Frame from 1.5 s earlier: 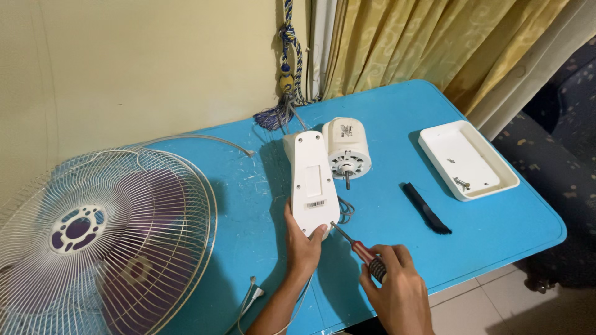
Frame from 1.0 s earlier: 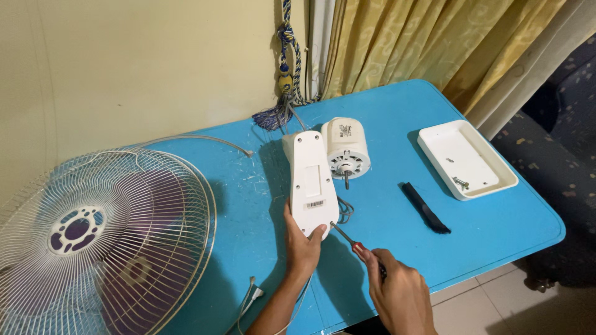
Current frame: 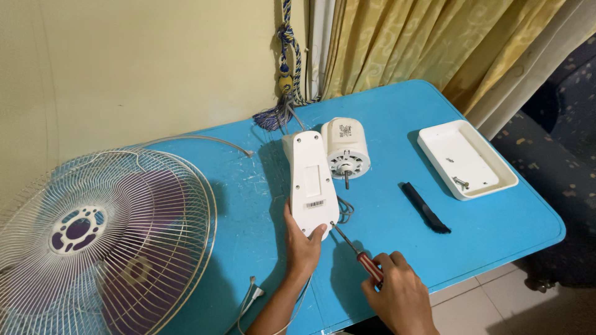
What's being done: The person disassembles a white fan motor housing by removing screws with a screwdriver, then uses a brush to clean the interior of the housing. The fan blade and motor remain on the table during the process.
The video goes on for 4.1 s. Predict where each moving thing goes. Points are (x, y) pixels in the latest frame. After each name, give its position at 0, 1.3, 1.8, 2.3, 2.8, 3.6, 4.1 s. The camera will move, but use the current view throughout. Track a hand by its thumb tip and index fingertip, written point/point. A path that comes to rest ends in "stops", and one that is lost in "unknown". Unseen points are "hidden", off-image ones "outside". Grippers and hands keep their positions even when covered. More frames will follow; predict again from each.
screwdriver with stars-and-stripes handle: (364, 259) (360, 231) (360, 221) stops
small metal screw: (332, 224) (332, 223) (332, 224) (330, 223) (330, 225) (418, 199) (468, 190)
right hand: (375, 280)/(378, 269) (355, 242)/(370, 230) (337, 235)/(342, 224) (332, 230)/(335, 223) (330, 231)/(335, 223) (418, 204)/(423, 201) (469, 192)/(473, 193)

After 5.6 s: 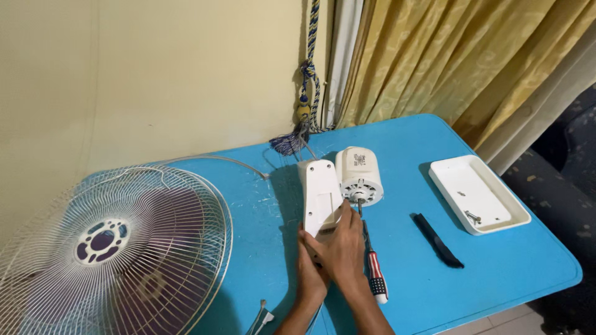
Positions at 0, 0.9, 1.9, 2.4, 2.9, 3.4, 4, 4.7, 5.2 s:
white plastic cover plate: (322, 203) (362, 210) (367, 231) (375, 227) (366, 235) (338, 240) (319, 248) (336, 253) (354, 255)
white fan base housing with attached motor: (309, 191) (324, 213) (300, 216) (297, 220) (316, 228) stops
black cleaning brush: (437, 241) (437, 241) (437, 241) (437, 241) (437, 241) (437, 241) (437, 241) (437, 241) (399, 229)
gray power cord: (315, 316) (315, 316) (315, 316) (315, 316) (298, 311) (249, 317) outside outside outside
left hand: (299, 238)/(307, 222) (351, 274)/(299, 218) (326, 266)/(290, 232) (328, 272)/(314, 246) (303, 292)/(301, 281) (288, 275)/(312, 276) (316, 293)/(287, 253) (322, 274)/(318, 258) (340, 272)/(336, 258)
right hand: (302, 235)/(349, 201) (343, 231)/(372, 196) (392, 243)/(362, 216) (400, 237)/(369, 207) (394, 239)/(357, 211) (364, 234)/(341, 231) (340, 248)/(329, 249) (355, 256)/(350, 245) (396, 243)/(409, 224)

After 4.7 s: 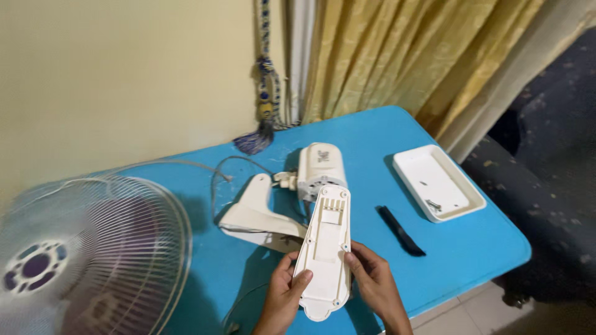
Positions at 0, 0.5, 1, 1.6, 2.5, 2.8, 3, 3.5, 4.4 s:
white plastic cover plate: (327, 251) (344, 253) (358, 262) (297, 267) (277, 258) (276, 259) (275, 259) (266, 259) (270, 262)
black cleaning brush: (399, 232) (398, 228) (427, 227) (378, 252) (282, 324) outside (269, 325) outside (264, 323)
left hand: (311, 271)/(308, 255) (330, 270)/(327, 255) (340, 278)/(338, 264) (285, 282)/(284, 270) (257, 285)/(260, 263) (256, 286)/(260, 263) (256, 288)/(261, 263) (249, 289)/(251, 265) (251, 289)/(256, 266)
right hand: (346, 254)/(342, 243) (388, 244)/(402, 226) (415, 243)/(419, 236) (367, 252)/(373, 241) (298, 299)/(301, 287) (292, 301)/(297, 288) (293, 284)/(296, 272) (288, 314)/(294, 300) (291, 282)/(294, 268)

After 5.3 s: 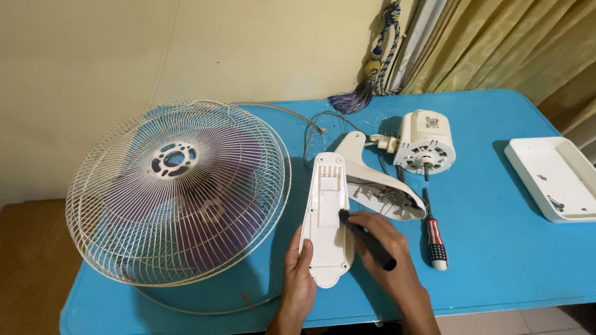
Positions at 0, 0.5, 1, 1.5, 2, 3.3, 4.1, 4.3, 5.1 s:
black cleaning brush: (367, 240) (375, 239) (364, 264) (365, 265) (343, 279) (339, 271) (341, 280) (358, 272) (376, 250)
right hand: (353, 238)/(354, 219) (354, 233)/(358, 215) (350, 265)/(347, 247) (351, 268)/(351, 254) (324, 282)/(324, 265) (319, 276)/(323, 260) (320, 281)/(324, 265) (338, 271)/(343, 257) (358, 237)/(360, 223)

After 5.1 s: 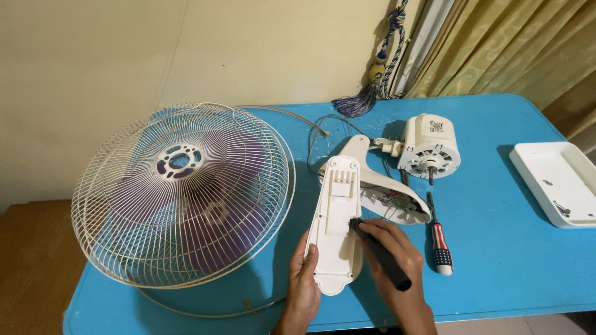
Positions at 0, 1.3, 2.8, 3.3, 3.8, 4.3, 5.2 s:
white plastic cover plate: (337, 224) (335, 223) (343, 225) (345, 229) (351, 231) (354, 233) (356, 235)
black cleaning brush: (380, 254) (367, 290) (349, 265) (362, 241) (372, 245) (370, 249) (383, 219)
left hand: (313, 245)/(316, 227) (310, 244)/(315, 228) (312, 244)/(322, 227) (318, 246)/(329, 230) (322, 247)/(332, 233) (325, 249)/(334, 234) (330, 251)/(340, 235)
right hand: (361, 241)/(364, 226) (353, 293)/(345, 268) (339, 260)/(332, 238) (349, 232)/(349, 213) (355, 236)/(354, 217) (355, 243)/(352, 223) (372, 213)/(372, 195)

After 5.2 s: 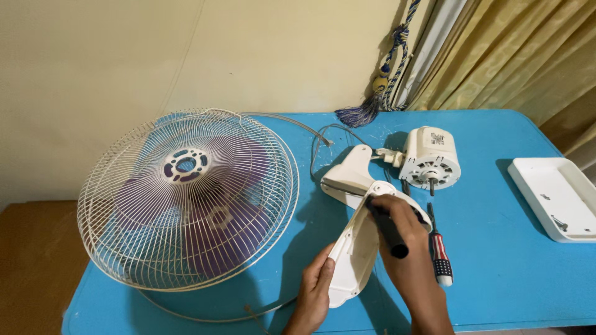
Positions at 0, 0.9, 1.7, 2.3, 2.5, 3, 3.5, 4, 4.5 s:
white plastic cover plate: (359, 243) (347, 239) (350, 241) (353, 241) (355, 248) (351, 255) (353, 254) (352, 253) (348, 250)
black cleaning brush: (386, 227) (363, 224) (395, 199) (396, 199) (385, 202) (374, 220) (363, 213) (364, 226) (365, 219)
left hand: (332, 258)/(342, 243) (324, 253)/(330, 238) (322, 252)/(330, 238) (334, 252)/(334, 229) (350, 241)/(329, 201) (345, 225)/(329, 185) (352, 225)/(331, 185) (348, 224)/(330, 185) (345, 221)/(324, 185)
right hand: (375, 221)/(376, 203) (353, 225)/(351, 208) (372, 198)/(376, 187) (368, 199)/(370, 187) (359, 201)/(363, 189) (352, 219)/(353, 203) (354, 218)/(350, 195) (347, 230)/(348, 214) (342, 220)/(348, 207)

